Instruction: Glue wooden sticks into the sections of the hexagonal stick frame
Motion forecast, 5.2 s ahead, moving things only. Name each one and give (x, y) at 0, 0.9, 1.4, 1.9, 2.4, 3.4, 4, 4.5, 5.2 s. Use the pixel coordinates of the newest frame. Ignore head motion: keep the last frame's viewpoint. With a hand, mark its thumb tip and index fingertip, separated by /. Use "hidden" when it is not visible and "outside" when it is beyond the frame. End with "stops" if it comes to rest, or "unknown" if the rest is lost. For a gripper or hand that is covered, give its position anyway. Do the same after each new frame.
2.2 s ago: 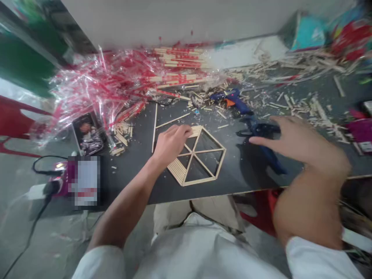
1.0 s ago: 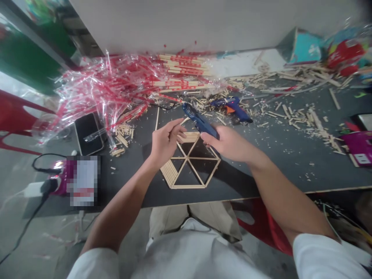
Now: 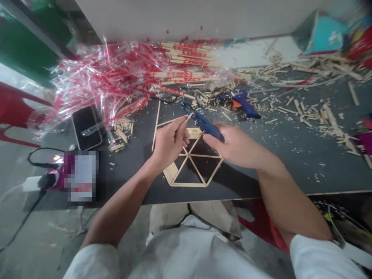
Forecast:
blue cutting pliers: (203, 122) (197, 126) (197, 128) (199, 126) (219, 106) (223, 120) (251, 121) (277, 123) (277, 123)
short wooden stick: (189, 117) (186, 122) (186, 124) (185, 123) (184, 122) hidden hidden (186, 131) (187, 138)
left hand: (186, 123)/(192, 120) (185, 131)/(186, 135) (187, 124)/(186, 136) (189, 124)/(187, 137) (185, 125)/(185, 134) (187, 137)/(191, 138) (187, 134)/(190, 134) (184, 132)/(184, 131) (173, 134)/(179, 130)
right hand: (201, 134)/(203, 139) (197, 139)/(205, 145) (196, 141)/(202, 144) (199, 137)/(206, 144) (219, 119)/(222, 132) (222, 127)/(235, 119) unknown

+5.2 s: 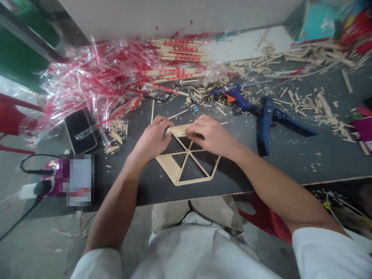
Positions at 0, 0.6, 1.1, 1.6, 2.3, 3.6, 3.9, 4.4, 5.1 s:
blue glue gun with orange trigger: (234, 93) (234, 93) (234, 93) (234, 93) (234, 93) (234, 93) (232, 93) (230, 84) (215, 93)
short wooden stick: (182, 136) (181, 136) (186, 135) (186, 135) (185, 135) (180, 119) (176, 119) (174, 117) (177, 119)
left hand: (168, 133)/(174, 128) (169, 132)/(174, 128) (183, 136)/(183, 137) (182, 135)/(182, 138) (181, 138)/(184, 134) (178, 120)/(181, 120) (174, 119)/(176, 119) (173, 119)/(175, 119) (177, 122)/(179, 121)
right hand: (188, 136)/(186, 139) (187, 135)/(187, 138) (190, 135)/(187, 137) (191, 135)/(187, 137) (192, 135)/(187, 138) (226, 102)/(236, 90) (225, 104)/(236, 93) (216, 102)/(225, 94) (208, 109)/(215, 105)

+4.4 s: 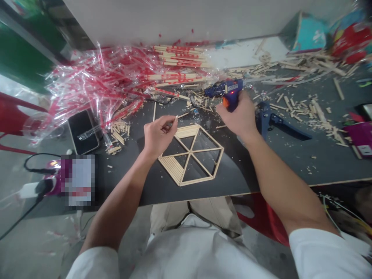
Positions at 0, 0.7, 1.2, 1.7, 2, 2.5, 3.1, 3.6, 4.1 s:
blue glue gun with orange trigger: (229, 89) (215, 97) stops
right hand: (216, 106)/(224, 99) (208, 113)/(215, 109) (207, 113)/(214, 112) (206, 113)/(214, 111) (206, 113)/(215, 107) (204, 115)/(212, 109) (207, 114)/(214, 111) (206, 114)/(213, 112) (206, 113)/(211, 107)

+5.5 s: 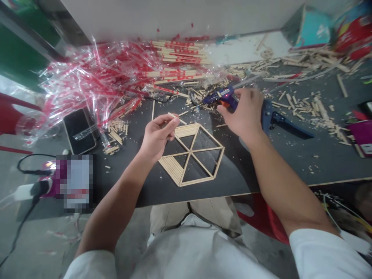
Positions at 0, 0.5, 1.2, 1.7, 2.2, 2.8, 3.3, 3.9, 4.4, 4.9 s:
short wooden stick: (177, 118) (188, 128) (183, 137) (183, 137) (183, 137) (183, 137) (184, 137) (189, 136) (188, 136) (185, 136)
left hand: (183, 121)/(178, 122) (197, 135)/(190, 133) (170, 120)/(170, 124) (172, 123)/(173, 126) (174, 124)/(175, 127) (174, 124)/(175, 127) (180, 129)/(182, 130) (186, 135)/(183, 133) (184, 133)/(183, 132) (179, 132)/(180, 130)
right hand: (217, 107)/(229, 97) (189, 135)/(194, 123) (188, 135)/(186, 140) (189, 135)/(184, 138) (189, 135)/(183, 137) (188, 135)/(183, 138) (189, 135)/(186, 136) (198, 128)/(198, 127) (194, 129)/(196, 129) (187, 135)/(185, 139)

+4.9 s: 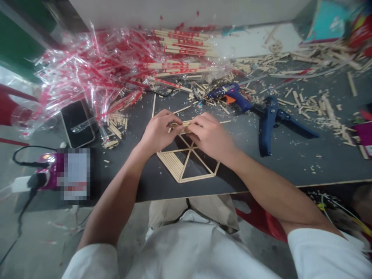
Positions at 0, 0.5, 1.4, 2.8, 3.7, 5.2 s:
left hand: (180, 127)/(181, 126) (180, 131)/(180, 126) (177, 122)/(178, 126) (178, 126)/(179, 126) (175, 123)/(176, 126) (170, 122)/(174, 121)
right hand: (188, 131)/(186, 135) (187, 131)/(184, 136) (206, 112)/(204, 118) (200, 118)/(200, 123) (203, 115)/(200, 119) (207, 108)/(208, 119)

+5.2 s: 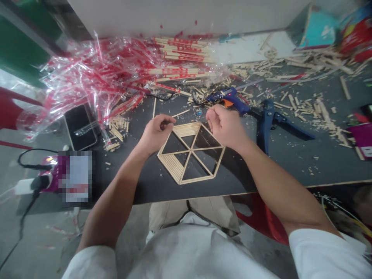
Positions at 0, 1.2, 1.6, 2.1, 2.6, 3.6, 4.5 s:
left hand: (171, 125)/(174, 124) (166, 123)/(179, 119) (170, 122)/(178, 120) (177, 127)/(179, 125) (183, 135)/(179, 123) (186, 147)/(182, 121) (181, 135)/(175, 116)
right hand: (206, 111)/(207, 122) (205, 117)/(205, 119) (207, 117)/(203, 117) (200, 123)/(199, 125) (197, 125)/(197, 124) (208, 123)/(203, 126) (200, 126)/(204, 124)

